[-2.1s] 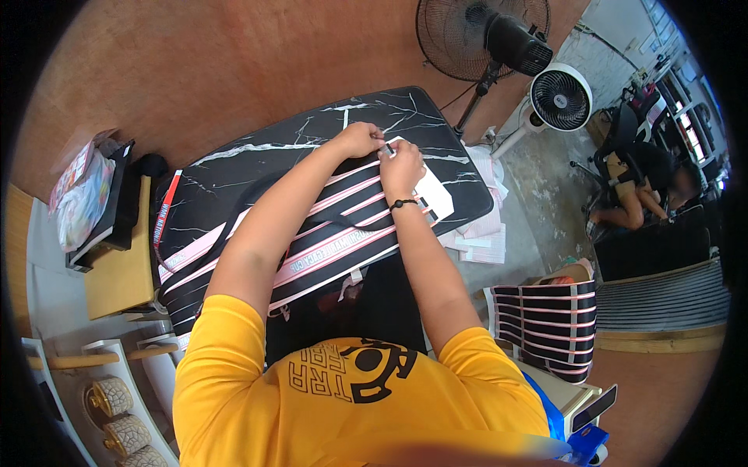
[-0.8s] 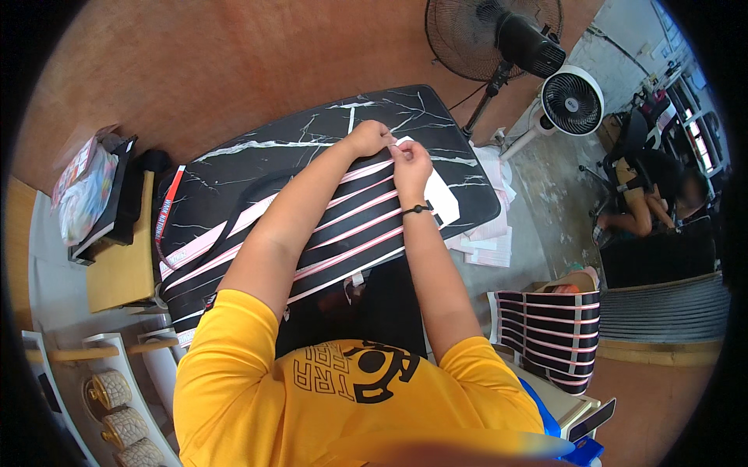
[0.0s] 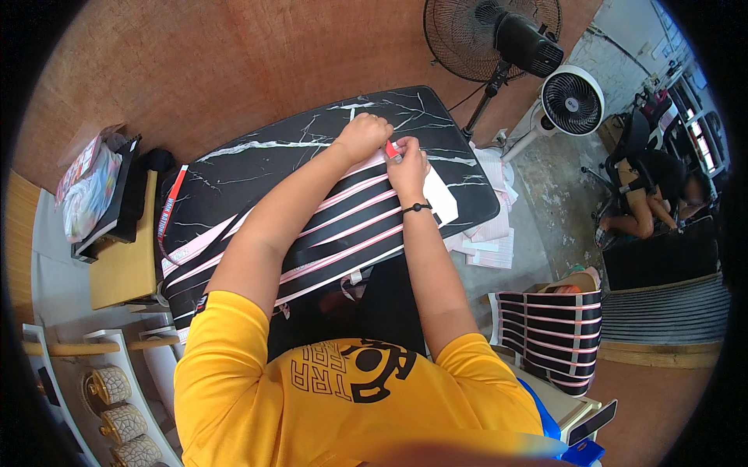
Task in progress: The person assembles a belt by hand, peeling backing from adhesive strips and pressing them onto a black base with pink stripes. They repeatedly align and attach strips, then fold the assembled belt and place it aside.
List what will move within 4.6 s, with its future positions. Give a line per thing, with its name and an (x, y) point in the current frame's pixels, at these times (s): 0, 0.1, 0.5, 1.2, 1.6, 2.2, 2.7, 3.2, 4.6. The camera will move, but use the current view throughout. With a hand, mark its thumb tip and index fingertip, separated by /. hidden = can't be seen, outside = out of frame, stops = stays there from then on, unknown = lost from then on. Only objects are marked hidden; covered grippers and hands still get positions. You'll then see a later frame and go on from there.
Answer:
bunch of black and red lanyard straps: (320, 233) (321, 234) (311, 232) (302, 236) stops
thin strip of tape: hidden hidden hidden hidden (408, 177) (423, 195) (425, 194) (425, 203) (452, 214)
left hand: (381, 138)/(381, 136) (380, 135)/(381, 134) (364, 126)/(363, 114) (402, 189)/(389, 161) (407, 194)/(393, 166) (406, 190)/(393, 164) (403, 181)/(400, 174) (400, 175)/(394, 171) (419, 202)/(411, 202)
right hand: (389, 156)/(399, 143) (390, 157)/(399, 144) (398, 155)/(405, 139) (396, 149)/(395, 144) (404, 161)/(405, 157) (430, 181)/(429, 179) (433, 181)/(434, 175) (441, 208)/(446, 209) (487, 224)/(495, 225)

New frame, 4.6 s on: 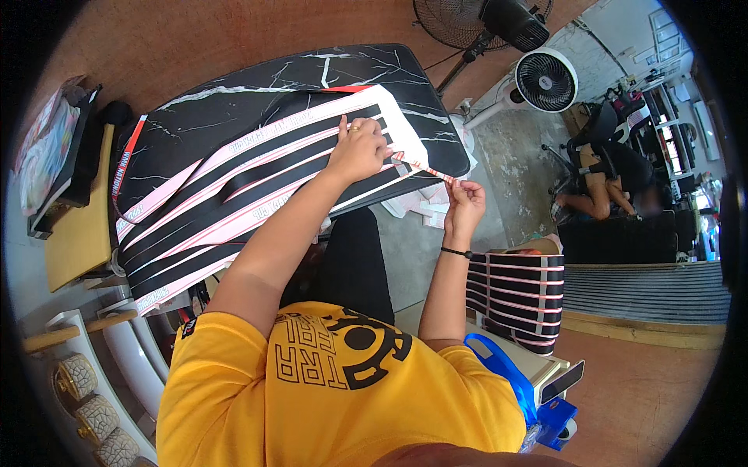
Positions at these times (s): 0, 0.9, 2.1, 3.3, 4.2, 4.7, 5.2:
bunch of black and red lanyard straps: (263, 191) (263, 191) (263, 191) (263, 191) (280, 190) (268, 194) (267, 199)
thin strip of tape: (421, 168) (425, 184) (430, 200) (432, 202) hidden hidden hidden
left hand: (389, 153)/(380, 154) (386, 148)/(383, 143) (392, 163)/(383, 162) (394, 166)/(383, 164) (328, 93)/(333, 69) (299, 111)/(300, 84) (296, 101)/(293, 80)
right hand: (456, 181)/(464, 182) (451, 212)/(460, 221) (457, 235)/(466, 239) (458, 238)/(466, 241) (376, 191)/(358, 158) (371, 182)/(369, 166) (355, 165)/(327, 120)

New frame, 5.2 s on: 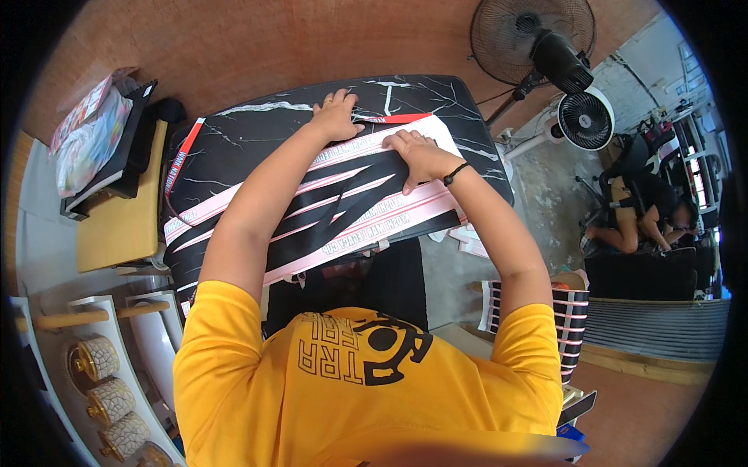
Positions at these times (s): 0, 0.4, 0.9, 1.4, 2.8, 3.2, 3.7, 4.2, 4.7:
bunch of black and red lanyard straps: (316, 212) (315, 215) (306, 220) (294, 213) (385, 34) (594, 438) (524, 464) (499, 454) (513, 455)
left hand: (357, 125)/(355, 103) (370, 131)/(367, 124) (396, 167)/(384, 156) (372, 177)/(373, 145) (173, 101)/(174, 63) (388, 139)/(439, 101) (521, 407)/(544, 415) (466, 421)/(512, 420) (464, 397)/(515, 394)
right hand: (411, 194)/(387, 148) (409, 191)/(398, 166) (405, 161)/(402, 153) (376, 180)/(373, 150) (667, 97)/(671, 80) unknown

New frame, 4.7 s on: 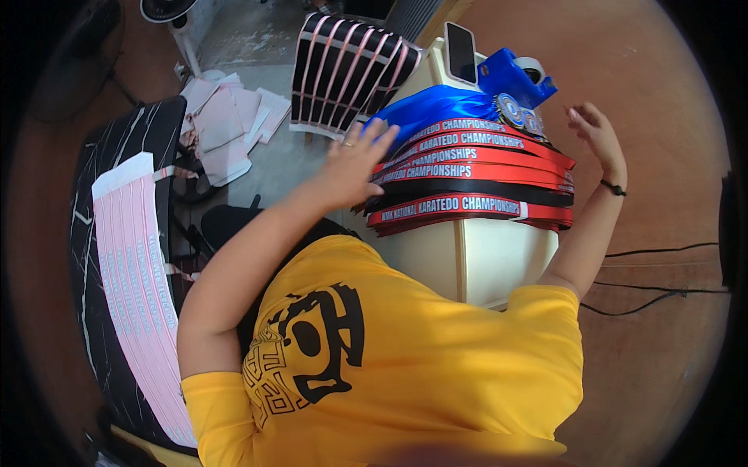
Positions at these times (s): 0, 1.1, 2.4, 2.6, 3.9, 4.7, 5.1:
pink printed transfer paper sheet: (138, 292) (153, 323) (119, 340) (111, 381) (140, 369) (125, 347) (129, 336)
left hand: (374, 190)/(389, 125) (260, 443)/(256, 423) (182, 421)/(173, 412) (183, 441)/(162, 416) (186, 364)/(180, 358) (170, 356)/(148, 360) (127, 331)/(114, 335)
right hand: (571, 114)/(568, 113) (167, 211)/(185, 197) (84, 81)/(83, 76) (150, 366)/(136, 374) (175, 263)/(164, 267) (128, 335)/(107, 323) (126, 325)/(111, 319)

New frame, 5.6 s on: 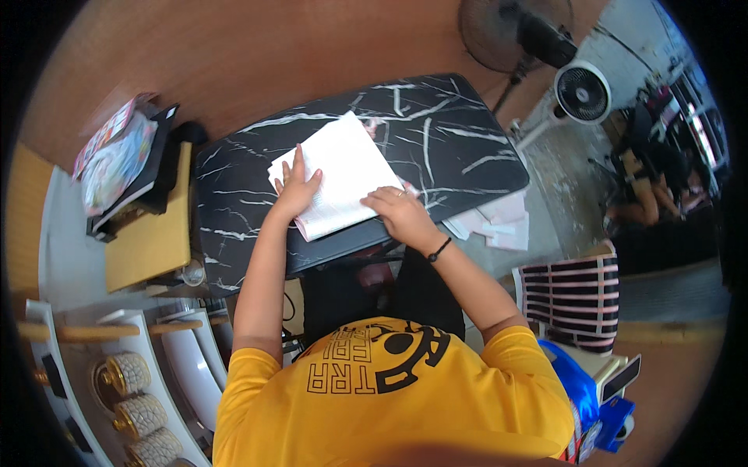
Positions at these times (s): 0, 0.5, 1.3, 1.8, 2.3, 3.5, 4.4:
pink printed transfer paper sheet: (339, 177) (549, 243) (528, 174) (528, 174) (528, 174) hidden hidden
pink sheet with taped black straps: (569, 301) (569, 301) (569, 301) (569, 301) (590, 297) (556, 209) (399, 215)
left hand: (320, 173)/(297, 147) (355, 194)/(347, 175) (360, 204)/(349, 182) (362, 202)/(351, 181) (365, 202)/(355, 181) (389, 104)/(390, 102) (195, 246)/(189, 246)
right hand: (379, 218)/(365, 202) (514, 273)/(522, 272) (486, 202)/(488, 206) (532, 266)/(535, 263) (549, 256)/(546, 257) (599, 143)/(592, 138) (370, 181)/(370, 168)

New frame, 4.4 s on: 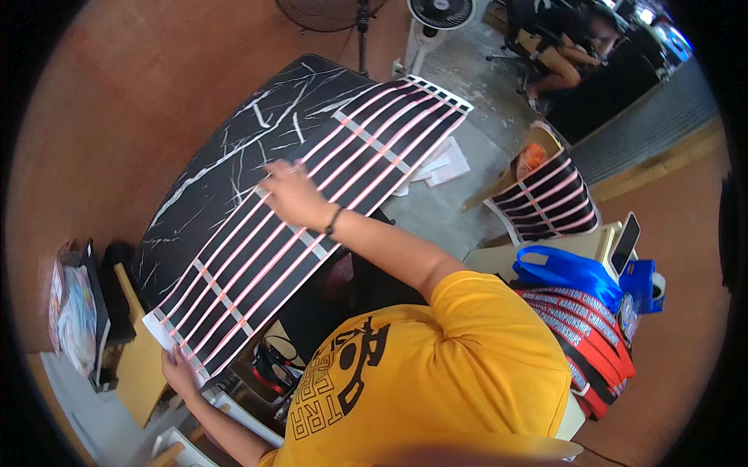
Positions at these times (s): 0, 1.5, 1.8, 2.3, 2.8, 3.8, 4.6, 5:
pink sheet with taped black straps: (310, 216) (232, 281) (234, 280) (238, 277) (237, 275) (233, 278) (231, 279) (242, 270)
left hand: (174, 346)/(171, 350) (193, 342)/(188, 343) (180, 316)/(179, 315) (181, 315)/(181, 315) (171, 307)/(171, 308) (181, 331)/(171, 322) (240, 374)/(232, 376) (236, 373)/(229, 376)
right hand: (268, 202)/(262, 190) (188, 317)/(186, 307) (188, 318)/(188, 308) (190, 318)/(188, 307) (186, 316)/(186, 309) (182, 288)/(180, 284) (229, 373)/(221, 373) (238, 372)/(229, 366)

